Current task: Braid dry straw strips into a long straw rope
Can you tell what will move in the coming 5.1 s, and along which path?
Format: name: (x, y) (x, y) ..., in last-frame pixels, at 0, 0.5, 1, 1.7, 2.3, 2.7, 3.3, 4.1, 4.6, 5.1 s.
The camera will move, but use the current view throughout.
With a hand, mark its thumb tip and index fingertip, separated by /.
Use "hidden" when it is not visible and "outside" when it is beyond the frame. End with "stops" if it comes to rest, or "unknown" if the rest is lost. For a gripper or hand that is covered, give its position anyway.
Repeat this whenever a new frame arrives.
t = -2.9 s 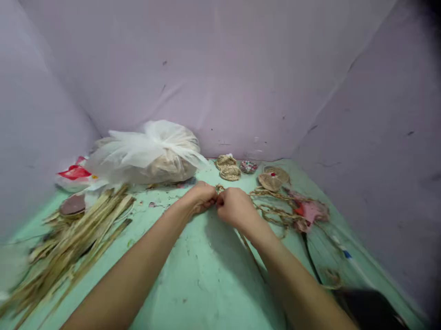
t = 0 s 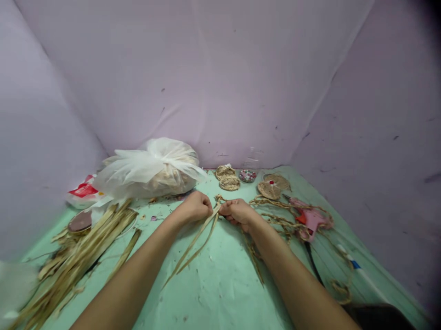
dry straw strip: (192, 243) (190, 247) (243, 264) (245, 259) (246, 246) (251, 246) (258, 253) (254, 256) (247, 259) (255, 261)
left hand: (209, 214)/(211, 216) (213, 213)/(208, 215) (217, 218)/(214, 219) (219, 215)/(220, 211) (219, 215)/(220, 207) (219, 212)/(217, 211) (217, 212)/(219, 208) (222, 214)/(221, 216) (221, 216)/(217, 215) (216, 213)/(213, 212)
right hand: (219, 212)/(220, 212) (219, 212)/(221, 212) (222, 213)/(221, 213) (221, 211)/(222, 212) (222, 213)/(223, 214) (222, 213)/(222, 213) (224, 213)/(225, 213) (224, 213)/(224, 215) (229, 215)/(229, 217) (225, 219)/(222, 223)

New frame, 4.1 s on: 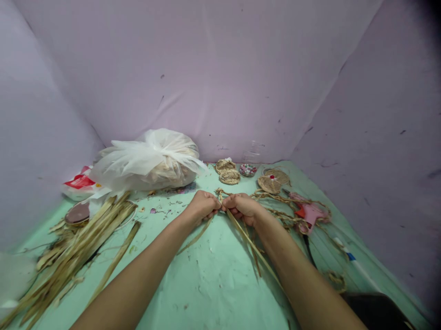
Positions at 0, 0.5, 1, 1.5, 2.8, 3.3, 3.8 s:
left hand: (222, 207)/(221, 209) (221, 209)/(217, 208) (216, 206)/(213, 205) (216, 204)/(208, 203) (221, 211)/(220, 212) (217, 209)/(216, 212) (216, 209)/(213, 210)
right hand: (224, 207)/(224, 208) (228, 208)/(228, 210) (225, 212)/(222, 216) (226, 200)/(223, 201) (221, 206)/(223, 207) (221, 211)/(220, 210) (219, 214)/(219, 213)

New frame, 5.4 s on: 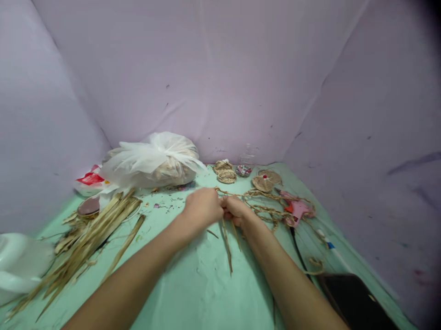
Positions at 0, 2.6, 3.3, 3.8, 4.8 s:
braided straw rope: (222, 194) (257, 210) (217, 192) stops
left hand: (214, 199)/(211, 203) (207, 192)/(208, 202) (219, 198)/(220, 204) (217, 209)/(215, 208) (215, 208)/(211, 208)
right hand: (217, 206)/(220, 205) (218, 204)/(221, 207) (218, 200)/(223, 204) (223, 207)/(221, 209) (226, 199)/(224, 201)

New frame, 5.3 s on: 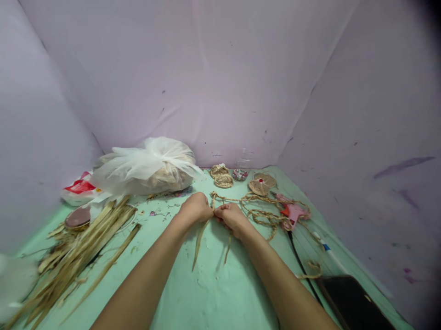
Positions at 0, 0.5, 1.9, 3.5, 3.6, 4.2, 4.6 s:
left hand: (210, 217)/(207, 217) (222, 226)/(225, 222) (215, 216)/(211, 214) (224, 229)/(222, 223) (220, 227)/(218, 225) (214, 218)/(212, 221) (215, 223)/(214, 222)

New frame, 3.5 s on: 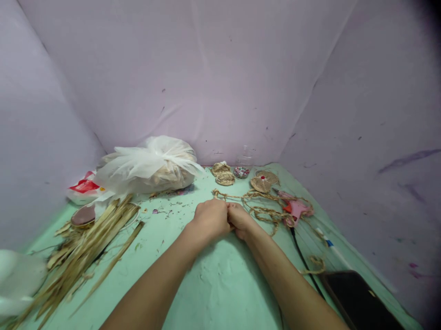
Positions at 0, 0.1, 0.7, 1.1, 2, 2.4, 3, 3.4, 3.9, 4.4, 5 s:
braided straw rope: (220, 195) (220, 196) (215, 200) stops
left hand: (226, 225)/(224, 220) (222, 224)/(220, 222) (216, 215)/(214, 218) (217, 220)/(216, 219) (215, 218)/(210, 217) (207, 219)/(207, 221) (221, 228)/(221, 228) (216, 216)/(217, 220) (218, 221)/(210, 219) (214, 221)/(208, 218) (213, 221)/(213, 221)
right hand: (221, 215)/(220, 215) (221, 215)/(220, 215) (218, 214)/(219, 219) (224, 217)/(221, 220) (223, 210)/(220, 213) (215, 217)/(215, 219) (218, 217)/(216, 216) (215, 216)/(217, 218) (219, 221)/(218, 221) (215, 233)/(213, 231) (216, 219)/(217, 221)

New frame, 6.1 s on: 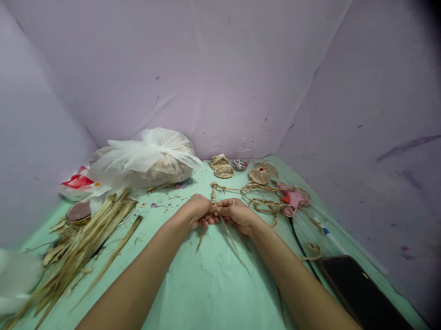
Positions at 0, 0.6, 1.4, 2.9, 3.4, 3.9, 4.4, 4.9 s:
dry straw strip: (114, 253) (114, 253) (114, 253) (195, 258) (224, 256) (240, 243) (237, 238) (238, 254)
left hand: (214, 211)/(216, 214) (213, 215)/(210, 212) (209, 216)/(209, 217) (208, 219)/(208, 216) (214, 218)/(207, 217) (219, 216)/(216, 209) (215, 213)/(213, 215) (214, 217)/(211, 217)
right hand: (216, 212)/(217, 213) (221, 221)/(220, 220) (214, 211)/(217, 214) (214, 211)/(215, 214) (216, 212)/(216, 212) (217, 210)/(219, 213) (217, 211)/(217, 212) (222, 220)/(221, 222)

